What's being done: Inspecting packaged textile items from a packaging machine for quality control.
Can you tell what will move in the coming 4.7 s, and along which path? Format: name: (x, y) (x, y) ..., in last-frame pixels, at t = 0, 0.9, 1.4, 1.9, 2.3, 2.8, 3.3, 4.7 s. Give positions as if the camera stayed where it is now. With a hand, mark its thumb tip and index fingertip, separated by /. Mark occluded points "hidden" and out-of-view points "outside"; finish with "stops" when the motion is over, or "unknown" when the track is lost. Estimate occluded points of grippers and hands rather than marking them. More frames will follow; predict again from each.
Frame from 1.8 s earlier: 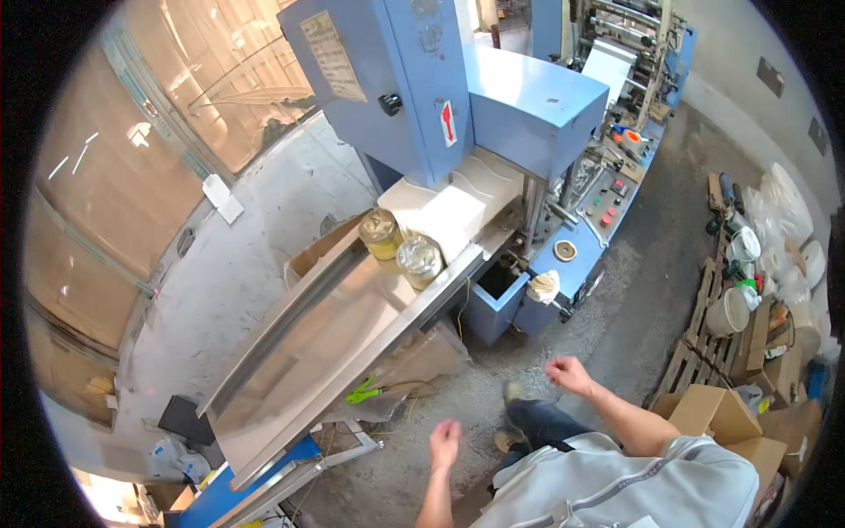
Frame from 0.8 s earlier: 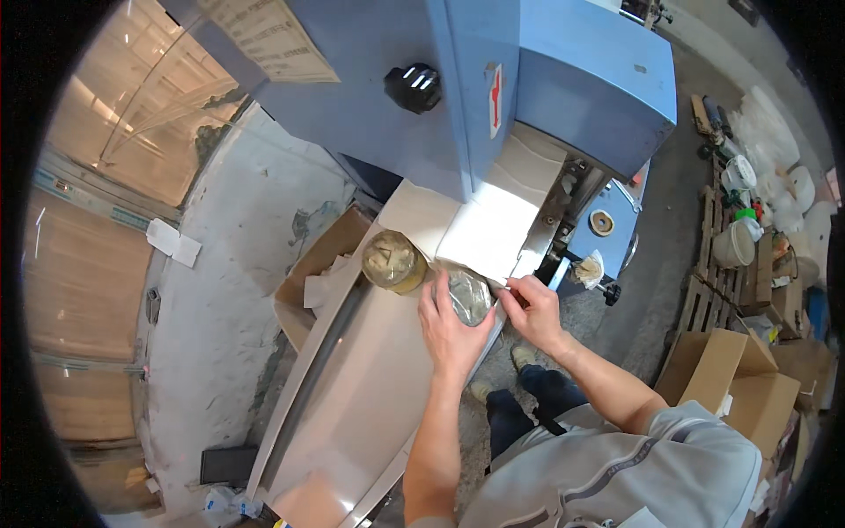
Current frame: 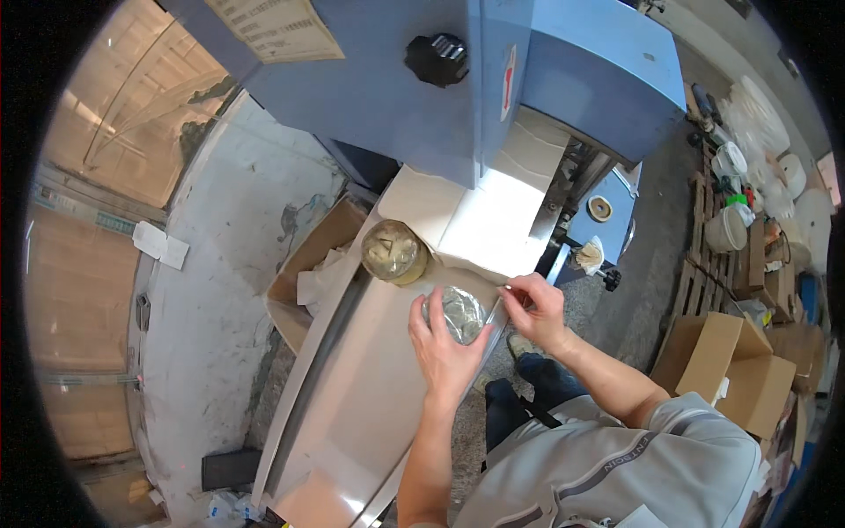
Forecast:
silver foil-wrapped cylindrical weight: (457, 314) (456, 313) (461, 297) (467, 281) stops
small stack of folded white napkins: hidden (468, 267) (495, 301) (470, 338) (470, 342) (468, 343) (462, 348) (415, 383)
left hand: (489, 329)/(441, 290) (490, 329)/(440, 289) (500, 315)/(452, 276) (485, 368)/(470, 334) (502, 376)/(460, 337) (497, 382)/(459, 343) (481, 390)/(459, 356) (401, 398)/(401, 376)
right hand: (509, 290)/(514, 286) (509, 294)/(512, 284) (553, 314)/(563, 308) (511, 380)/(508, 370) (508, 344)/(473, 328) (502, 343)/(469, 332) (497, 348)/(469, 338) (492, 338)/(472, 344)

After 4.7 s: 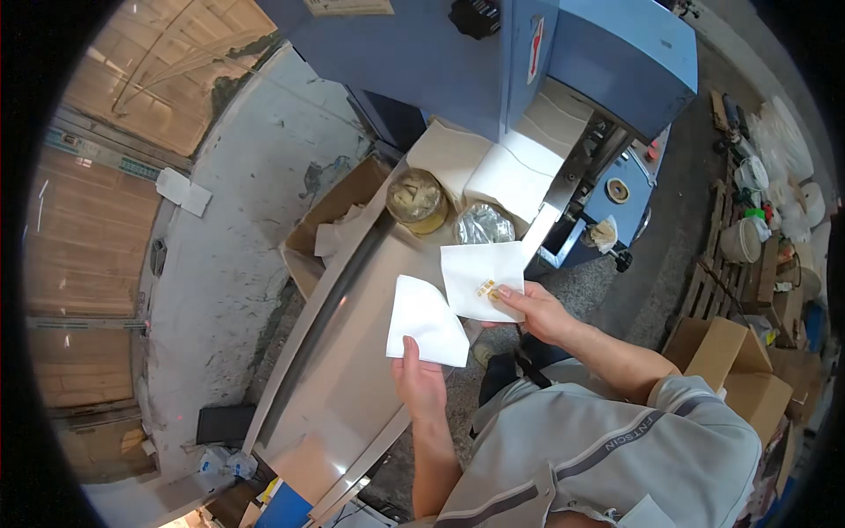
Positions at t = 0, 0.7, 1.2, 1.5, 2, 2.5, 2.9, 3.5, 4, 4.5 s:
small stack of folded white napkins: (425, 325) (422, 322) (403, 319) stops
white napkin with gold logo: (482, 281) (483, 281) (472, 309) (469, 316) (465, 314) (468, 312) (462, 312) (446, 324) (469, 312) (456, 295)
left hand: (409, 338)/(412, 318) (396, 337)/(405, 314) (429, 329)/(440, 313) (425, 334)/(434, 325) (438, 340)/(451, 329) (469, 338)/(470, 323) (453, 335)/(455, 320) (457, 345)/(409, 324) (471, 332)/(469, 319) (448, 322)/(445, 315)
right hand: (504, 287)/(484, 294) (510, 281)/(486, 290) (499, 297)/(480, 303) (496, 293)/(487, 297) (492, 295)/(492, 285) (480, 321)/(478, 314) (482, 315)/(478, 309) (487, 299)/(480, 293) (487, 308)/(478, 301) (509, 283)/(493, 268)

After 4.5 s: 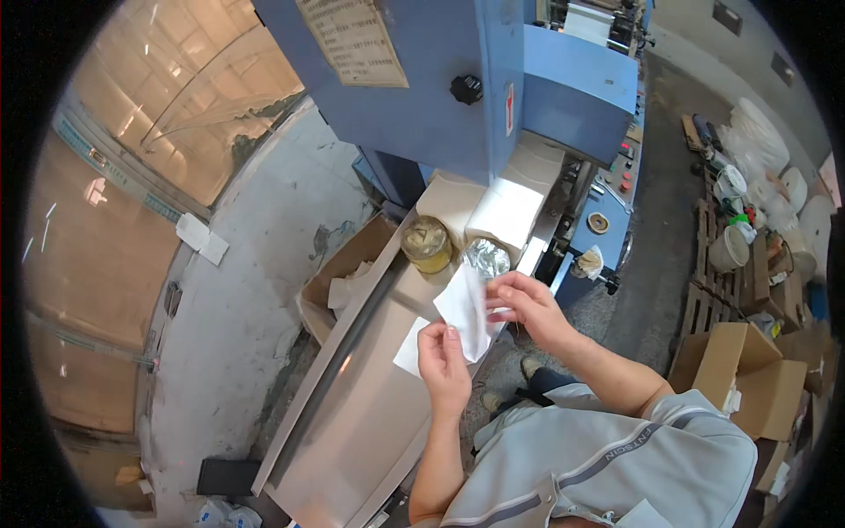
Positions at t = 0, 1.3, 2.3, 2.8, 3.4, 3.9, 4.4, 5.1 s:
white napkin with gold logo: (463, 310) (470, 228) stops
white napkin with gold logo: (469, 291) (469, 291) (469, 291) (460, 328) (436, 333) (442, 303) (439, 297) (427, 290)
left hand: (459, 332)/(456, 329) (423, 185)/(420, 186) (415, 234)/(411, 238) (473, 363)/(463, 351) (437, 350)/(430, 348) (430, 338)/(418, 339) (431, 321)/(433, 314) (452, 318)/(445, 315)
right hand: (506, 292)/(492, 285) (521, 202)/(532, 179) (507, 246)/(504, 227) (496, 324)/(488, 307) (473, 339)/(465, 326) (461, 301)/(454, 312) (459, 294)/(448, 304) (457, 313)/(452, 308)

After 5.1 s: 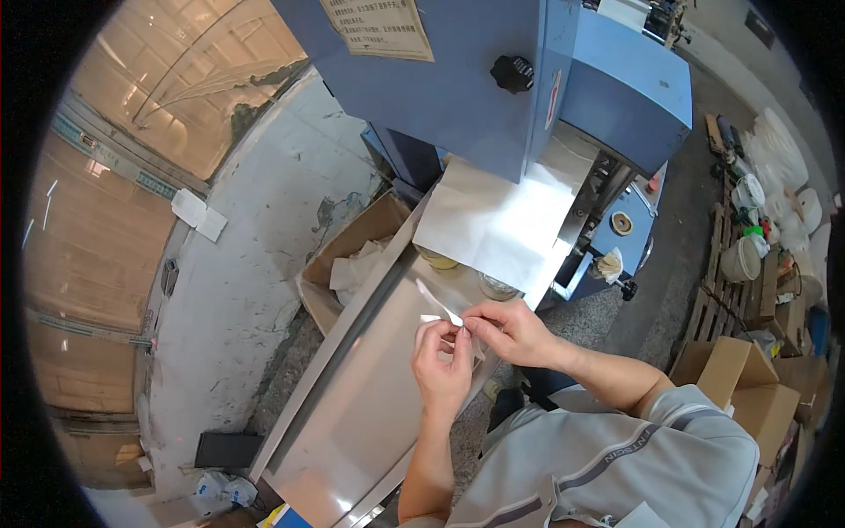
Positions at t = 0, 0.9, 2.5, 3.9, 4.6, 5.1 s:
small stack of folded white napkins: (440, 351) (440, 351) (440, 351) (440, 351) (440, 351) (452, 337)
white napkin with gold logo: (446, 314) (457, 325) (483, 307) (493, 354) (470, 285) (475, 254)
left hand: (468, 331)/(460, 326) (451, 324)/(438, 314) (477, 335)/(459, 304) (433, 353)/(417, 322) (427, 237)/(416, 224) (423, 319)/(404, 311)
right hand: (474, 328)/(468, 319) (472, 331)/(459, 307) (487, 319)/(488, 273) (521, 321)/(523, 315) (528, 251)/(531, 240) (551, 234)/(557, 215)

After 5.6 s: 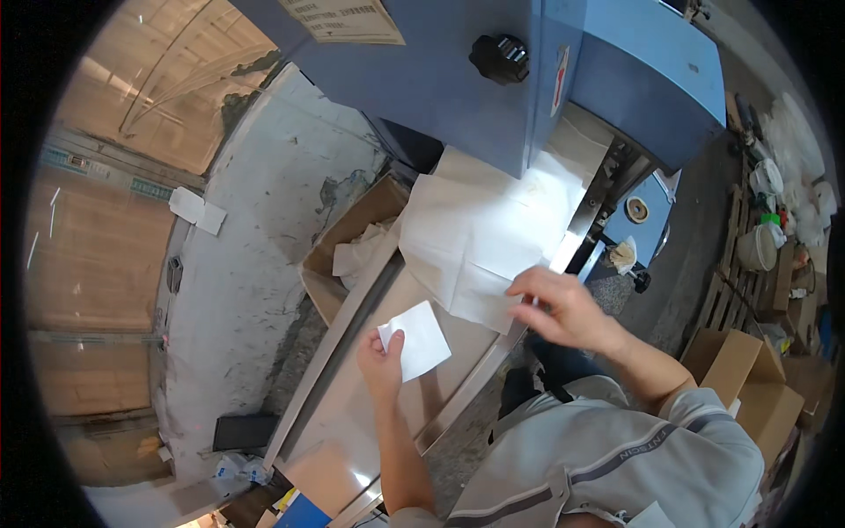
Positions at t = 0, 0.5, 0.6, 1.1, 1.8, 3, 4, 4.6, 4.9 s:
small stack of folded white napkins: (416, 341) (409, 353) (403, 356) stops
black star knob: (499, 58) (499, 58) (499, 58) (493, 55) (475, 62) (417, 65) (362, 63) (371, 70) (423, 71)
blue hinged machine door: (409, 63) (409, 63) (409, 63) (409, 63) (409, 63) (409, 63) (409, 63) (409, 63) (365, 15)
left hand: (401, 334)/(392, 333) (388, 344)/(378, 334) (385, 344)/(369, 334) (523, 107)/(474, 41) (478, 51)/(446, 72) (427, 28)/(438, 68) (417, 49)/(378, 58) (399, 38)/(401, 69) (396, 52)/(432, 92)
right hand: (518, 314)/(517, 297) (463, 364)/(461, 345) (471, 357)/(470, 340) (516, 287)/(513, 266) (512, 208)/(535, 152) (494, 223)/(524, 151) (500, 207)/(522, 147) (480, 217)/(513, 149) (499, 209)/(531, 146)

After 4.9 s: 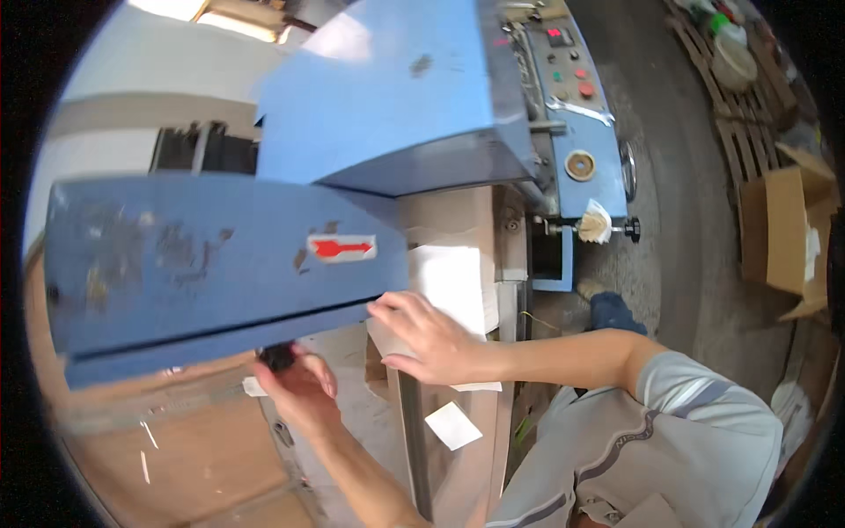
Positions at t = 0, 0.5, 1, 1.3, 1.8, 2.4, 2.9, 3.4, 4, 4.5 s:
black star knob: (276, 356) (298, 369) (421, 439) (458, 431) (437, 439) (437, 439) (437, 439) (437, 439) (437, 439) hidden
blue hinged machine door: (231, 347) (208, 317) (226, 413) (244, 402) (254, 387) stops
grease-stained folded paper pad: hidden hidden (330, 282) (330, 282) (330, 282) (347, 245) (337, 260) (331, 354) (404, 385) (421, 397)
left hand: (257, 368)/(295, 345) (279, 361)/(319, 370) (419, 440)/(423, 438) (464, 431)/(453, 430) (386, 363)/(366, 351) (365, 254)/(362, 249) (360, 272)/(352, 268) (333, 366)/(344, 356) (394, 395)/(404, 383) (414, 406)/(411, 392)
right hand: (394, 360)/(377, 308) (394, 352)/(380, 318) (371, 440)/(356, 426) (356, 453)/(335, 438) (426, 399)/(412, 389) (488, 356)/(481, 343) (487, 362)/(482, 349) (471, 375)/(466, 363) (427, 368)/(426, 347) (452, 373)/(449, 351)

